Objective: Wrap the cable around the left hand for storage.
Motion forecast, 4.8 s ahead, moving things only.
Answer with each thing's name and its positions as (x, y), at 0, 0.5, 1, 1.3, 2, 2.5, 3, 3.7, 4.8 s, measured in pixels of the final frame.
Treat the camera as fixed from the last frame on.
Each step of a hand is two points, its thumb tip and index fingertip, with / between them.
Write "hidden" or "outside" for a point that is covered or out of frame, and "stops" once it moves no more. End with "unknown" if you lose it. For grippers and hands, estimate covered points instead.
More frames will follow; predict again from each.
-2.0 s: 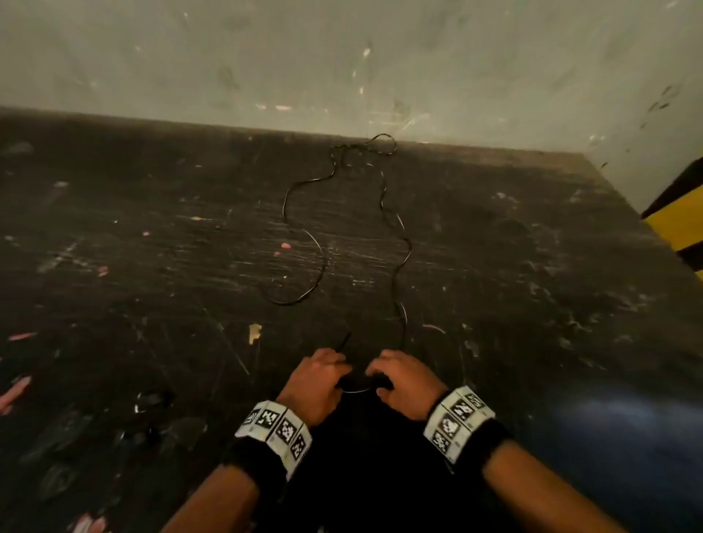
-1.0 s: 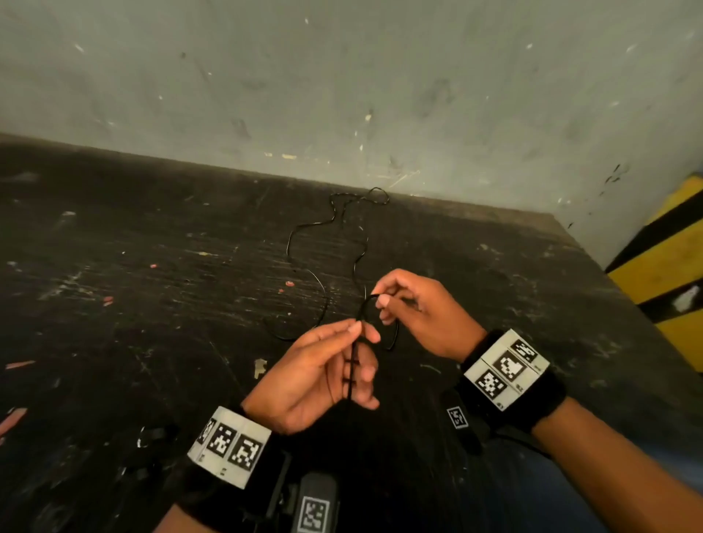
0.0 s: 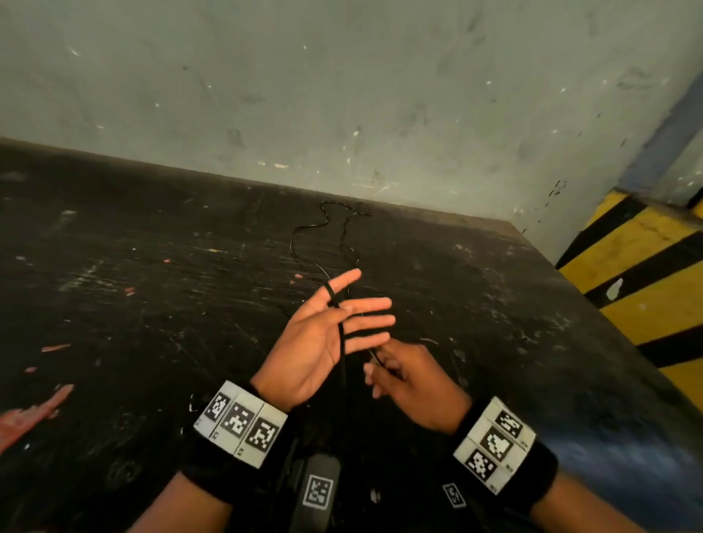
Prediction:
black cable: (343, 253) (342, 244) (364, 265) (378, 268) (316, 267) (344, 321) (327, 268) (337, 315) (337, 310)
left hand: (351, 305)/(364, 272) (345, 292)/(356, 255) (358, 329)/(391, 314) (369, 310)/(407, 312) (310, 213)/(329, 202) (363, 288)/(391, 278) (327, 205)/(356, 189) (356, 283)/(380, 272) (362, 266)/(376, 280)
right hand: (367, 363)/(359, 360) (347, 371)/(351, 371) (392, 310)/(399, 310) (391, 265)/(399, 263) (316, 352)/(322, 358) (391, 246)/(402, 245) (343, 308)/(338, 319) (381, 252)/(389, 254) (362, 291)/(383, 292)

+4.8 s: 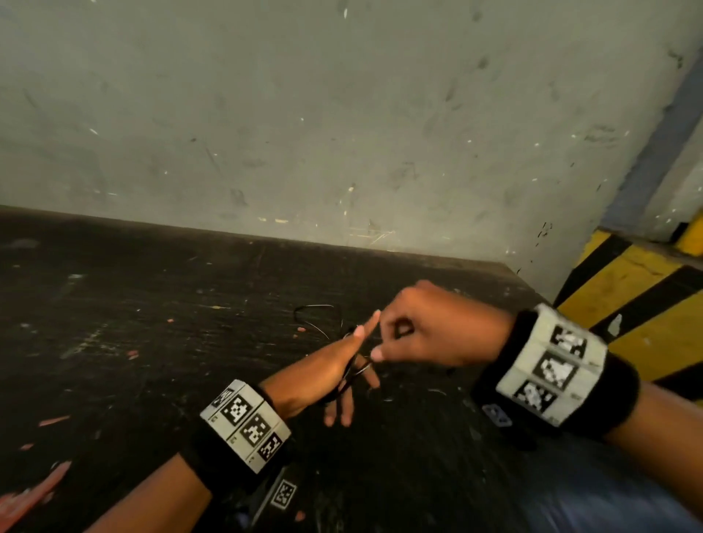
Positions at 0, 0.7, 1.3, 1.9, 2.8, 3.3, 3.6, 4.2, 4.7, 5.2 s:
black cable: (346, 371) (340, 305) (358, 358) (345, 300) (337, 295) (362, 356) (348, 311) (350, 301) (360, 325) (344, 258)
left hand: (368, 326)/(381, 336) (331, 247)/(355, 230) (378, 312)/(395, 334) (355, 240)/(408, 228) (317, 239)/(321, 224) (383, 304)/(414, 307) (360, 251)/(410, 244) (358, 247)/(362, 222) (383, 281)/(400, 318) (349, 196)/(391, 180)
right hand: (370, 352)/(391, 353) (339, 356)/(328, 352) (376, 347)/(392, 345) (382, 302)/(384, 315) (355, 349)/(360, 352) (411, 273)/(431, 273) (388, 288)/(399, 313) (355, 350)/(363, 358) (396, 265)/(414, 258) (372, 276)/(363, 296)

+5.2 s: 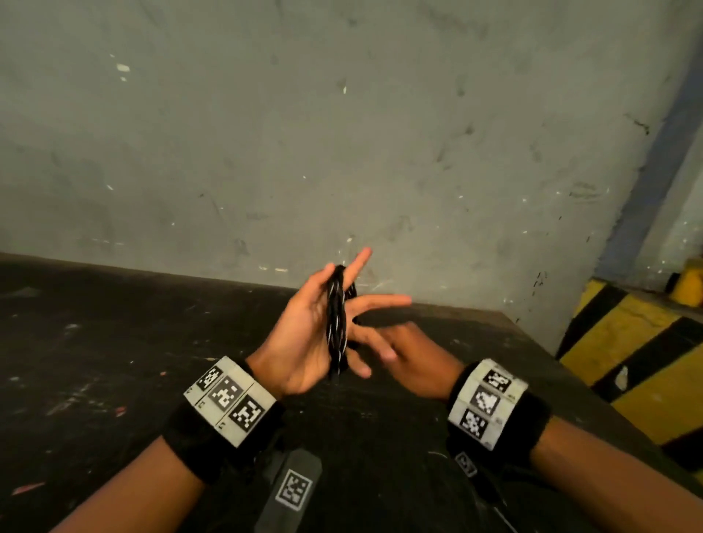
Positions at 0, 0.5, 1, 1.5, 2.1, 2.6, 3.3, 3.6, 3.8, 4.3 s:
black cable: (336, 321) (342, 339) (344, 399) (334, 304) (336, 383) (313, 313) (327, 357) (342, 378) (344, 383) (340, 423)
left hand: (340, 265)/(379, 249) (346, 284)/(359, 263) (366, 348)/(402, 343) (322, 243)/(352, 227) (361, 330)/(377, 376) (313, 262)/(372, 271) (336, 299)/(352, 296) (349, 321)/(380, 359) (339, 322)/(381, 372) (340, 323)/(369, 393)
right hand: (363, 337)/(354, 357) (345, 391)/(358, 405) (383, 329)/(408, 331) (326, 371)/(343, 384) (368, 339)/(384, 341) (348, 327)/(334, 344) (324, 391)/(333, 391) (331, 404)/(350, 364) (328, 408)/(334, 365) (341, 393)/(336, 388)

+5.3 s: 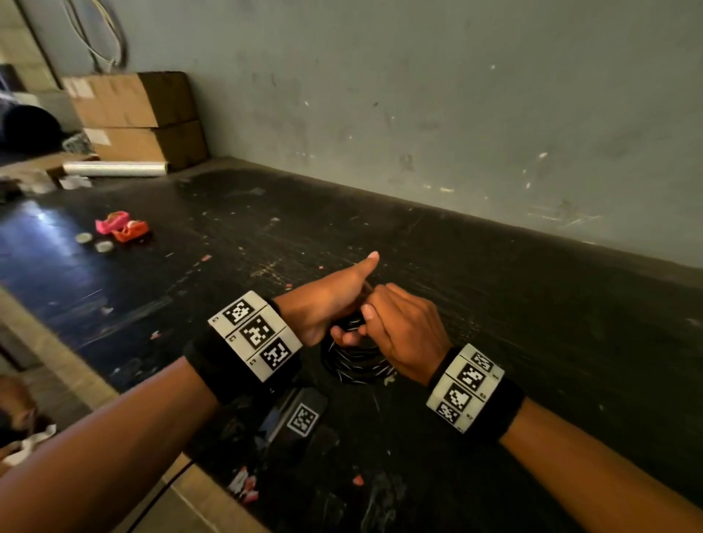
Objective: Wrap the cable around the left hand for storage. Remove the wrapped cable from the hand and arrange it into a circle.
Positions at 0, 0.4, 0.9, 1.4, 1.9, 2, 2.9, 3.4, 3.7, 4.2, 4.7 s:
black cable: (357, 354) (319, 330) (278, 359) (275, 384) (354, 413) (371, 418) (427, 383) (423, 391) (418, 387) (426, 389) (434, 387)
black cable tie: hidden (281, 385) (305, 376) (319, 371) (381, 363) (397, 365) (476, 348) (438, 337) (424, 327) (435, 326) (437, 325)
left hand: (385, 251)/(388, 311) (320, 265)/(331, 295) (282, 324)/(276, 333) (297, 348)/(289, 352) (373, 372)/(360, 383) (391, 373)/(382, 386) (431, 322)/(422, 349) (436, 322)/(426, 313) (418, 307)/(420, 315) (428, 332)/(438, 346) (430, 327)/(435, 340)
right hand: (369, 296)/(371, 315) (324, 283)/(329, 300) (306, 344)/(306, 348) (316, 369)/(311, 366) (383, 363)/(376, 366) (402, 363)/(396, 367) (466, 361)/(472, 341) (435, 375)/(433, 374) (427, 361)/(429, 365) (435, 363)/(433, 363) (445, 363)/(437, 357)

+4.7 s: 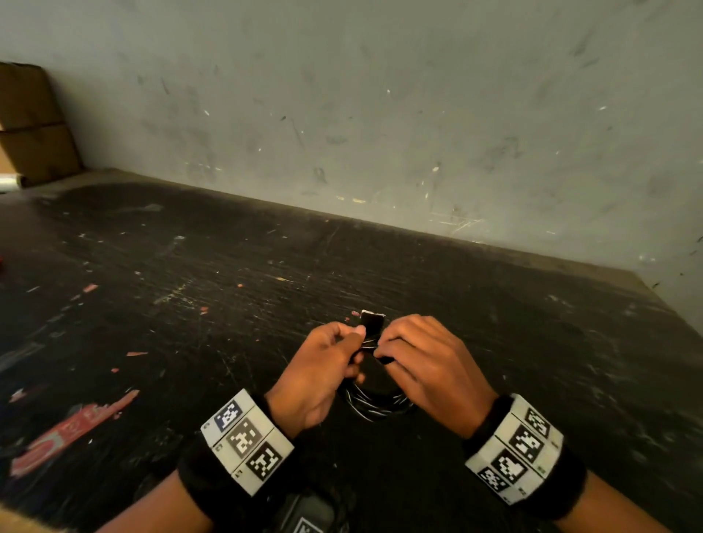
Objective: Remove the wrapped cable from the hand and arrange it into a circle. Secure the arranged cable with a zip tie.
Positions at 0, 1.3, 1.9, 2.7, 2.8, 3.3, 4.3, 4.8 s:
black cable: (377, 385) (383, 406) (378, 421) (376, 367) (370, 367) (335, 381) (166, 508) (344, 447)
black cable tie: (372, 324) (382, 349) (386, 364) (418, 338) (415, 342) (385, 368) (208, 519) (352, 493)
black cable tie: hidden hidden hidden hidden hidden hidden (224, 452) (353, 396)
left hand: (366, 327)/(372, 339) (385, 355)/(396, 319) (395, 384)/(395, 320) (374, 341)/(345, 354) (359, 339)/(352, 343) (319, 350)/(338, 353) (135, 453)/(144, 470) (353, 397)/(353, 419)
right hand: (384, 359)/(376, 354) (382, 361)/(380, 352) (383, 368)/(381, 367) (419, 338)/(410, 345) (417, 342)/(408, 350) (371, 375)/(366, 362) (229, 453)/(226, 450) (350, 410)/(353, 408)

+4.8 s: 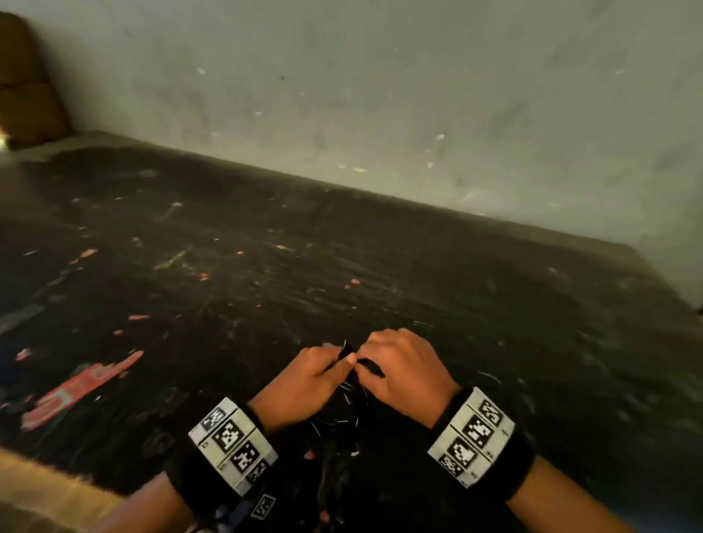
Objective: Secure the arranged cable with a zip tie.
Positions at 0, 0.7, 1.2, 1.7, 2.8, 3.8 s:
black cable: (343, 401) (411, 355) (403, 345) (402, 349) (413, 347) (421, 358)
black cable tie: (351, 442) (444, 404) (442, 380) hidden (429, 400) (410, 409)
black cable tie: (351, 354) (426, 295) (469, 278) (419, 316) (417, 300) (427, 306)
left hand: (352, 354)/(351, 376) (419, 298)/(419, 316) (411, 290)/(407, 302) (412, 290)/(411, 302) (411, 298)/(422, 311) (420, 305)/(416, 320)
right hand: (349, 367)/(352, 366) (442, 306)/(436, 294) (461, 281)/(461, 273) (413, 333)/(410, 329) (417, 337)/(403, 322) (429, 315)/(428, 307)

